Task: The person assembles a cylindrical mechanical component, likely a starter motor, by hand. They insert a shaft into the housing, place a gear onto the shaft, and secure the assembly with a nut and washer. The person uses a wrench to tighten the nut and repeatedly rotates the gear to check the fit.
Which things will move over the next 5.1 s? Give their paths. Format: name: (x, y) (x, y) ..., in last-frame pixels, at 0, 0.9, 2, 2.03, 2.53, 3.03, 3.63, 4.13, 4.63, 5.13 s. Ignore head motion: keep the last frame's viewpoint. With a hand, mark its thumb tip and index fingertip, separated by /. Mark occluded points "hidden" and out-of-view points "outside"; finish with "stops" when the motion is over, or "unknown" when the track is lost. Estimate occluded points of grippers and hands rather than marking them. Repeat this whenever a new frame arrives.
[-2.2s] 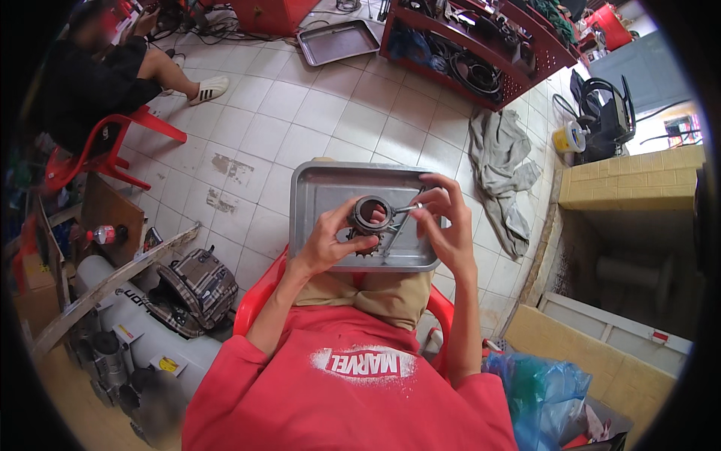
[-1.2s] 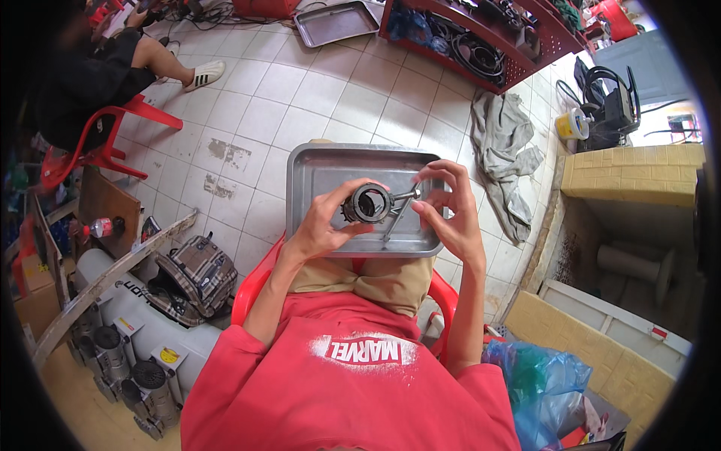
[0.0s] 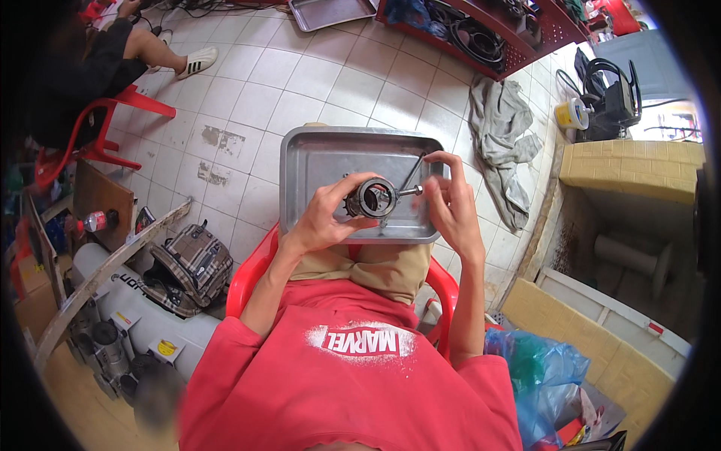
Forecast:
cylindrical metal housing with sprocket: (373, 198) (374, 201) (371, 204) (371, 204) (366, 205) (380, 215) (359, 209) (357, 209) stops
silver bolt: (410, 192) (409, 197) (407, 197) (407, 197) (401, 200) (412, 213) (397, 202) stops
left hand: (373, 222)/(377, 180) (377, 226)/(380, 179) (372, 228)/(379, 184) (373, 228)/(379, 184) (371, 230)/(376, 186) (378, 240)/(390, 194) (364, 237)/(365, 187) (363, 236)/(363, 185) (363, 236)/(359, 188) (362, 234)/(359, 181)
right hand: (417, 191)/(430, 162) (422, 192)/(439, 159) (415, 191)/(434, 161) (415, 190)/(434, 161) (416, 187)/(424, 173) (412, 193)/(418, 175) (555, 398)/(560, 375) (587, 394)/(587, 365) (548, 346)/(533, 307) (541, 358)/(541, 298)

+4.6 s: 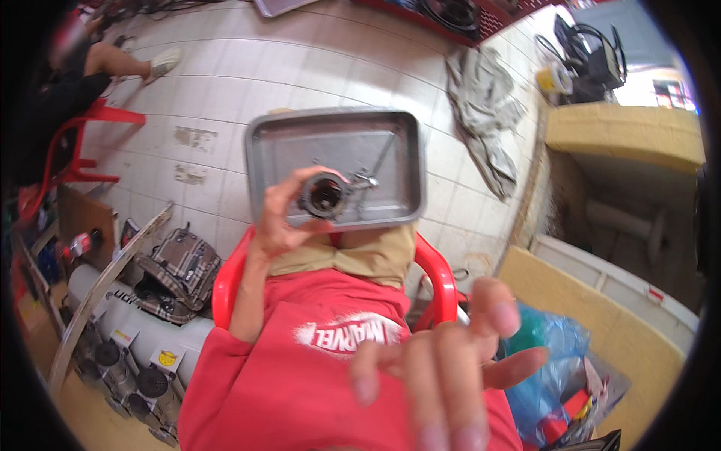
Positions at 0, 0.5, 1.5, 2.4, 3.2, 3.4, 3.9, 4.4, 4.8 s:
cylindrical metal housing with sprocket: (323, 196) (322, 194) (321, 192) (327, 202) (334, 159) (333, 158) (339, 169) stops
silver bolt: (364, 184) (365, 182) (365, 181) (372, 193) (377, 151) (376, 147) (381, 162) stops
left hand: (336, 226)/(326, 175) (335, 224)/(325, 167) (334, 227)/(323, 168) (334, 235)/(334, 174) (341, 192)/(340, 140) (342, 190)/(339, 137) (345, 200)/(344, 147) stops
right hand: (545, 355)/(526, 326) (537, 365)/(536, 303) (456, 403)/(549, 252) (371, 199)/(386, 165) (388, 148)/(403, 117) (386, 151)/(406, 114) (392, 160)/(412, 123) (394, 158)/(415, 123) (388, 162)/(411, 124)

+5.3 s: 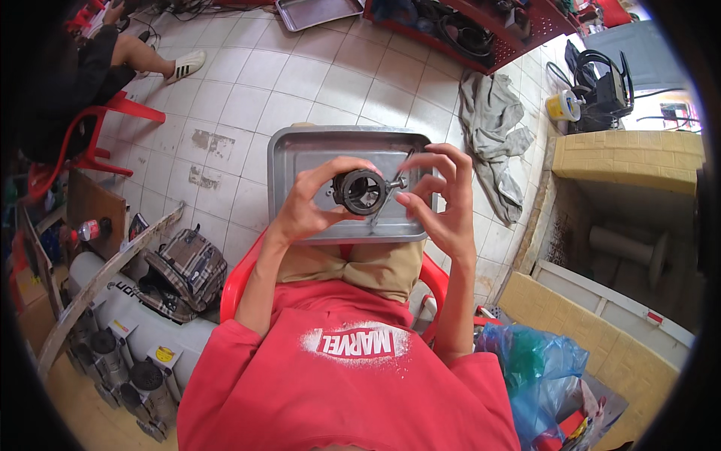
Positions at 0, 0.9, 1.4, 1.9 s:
cylindrical metal housing with sprocket: (360, 192) (361, 200) (329, 169) (313, 181)
silver bolt: (398, 184) (398, 195) (358, 146) (327, 146)
left hand: (366, 218)/(373, 170) (366, 220)/(376, 175) (337, 187)/(334, 152) (291, 152)/(321, 153)
right hand: (404, 187)/(426, 150) (409, 193)/(427, 157) (409, 180)/(418, 163) (381, 200)/(387, 188)

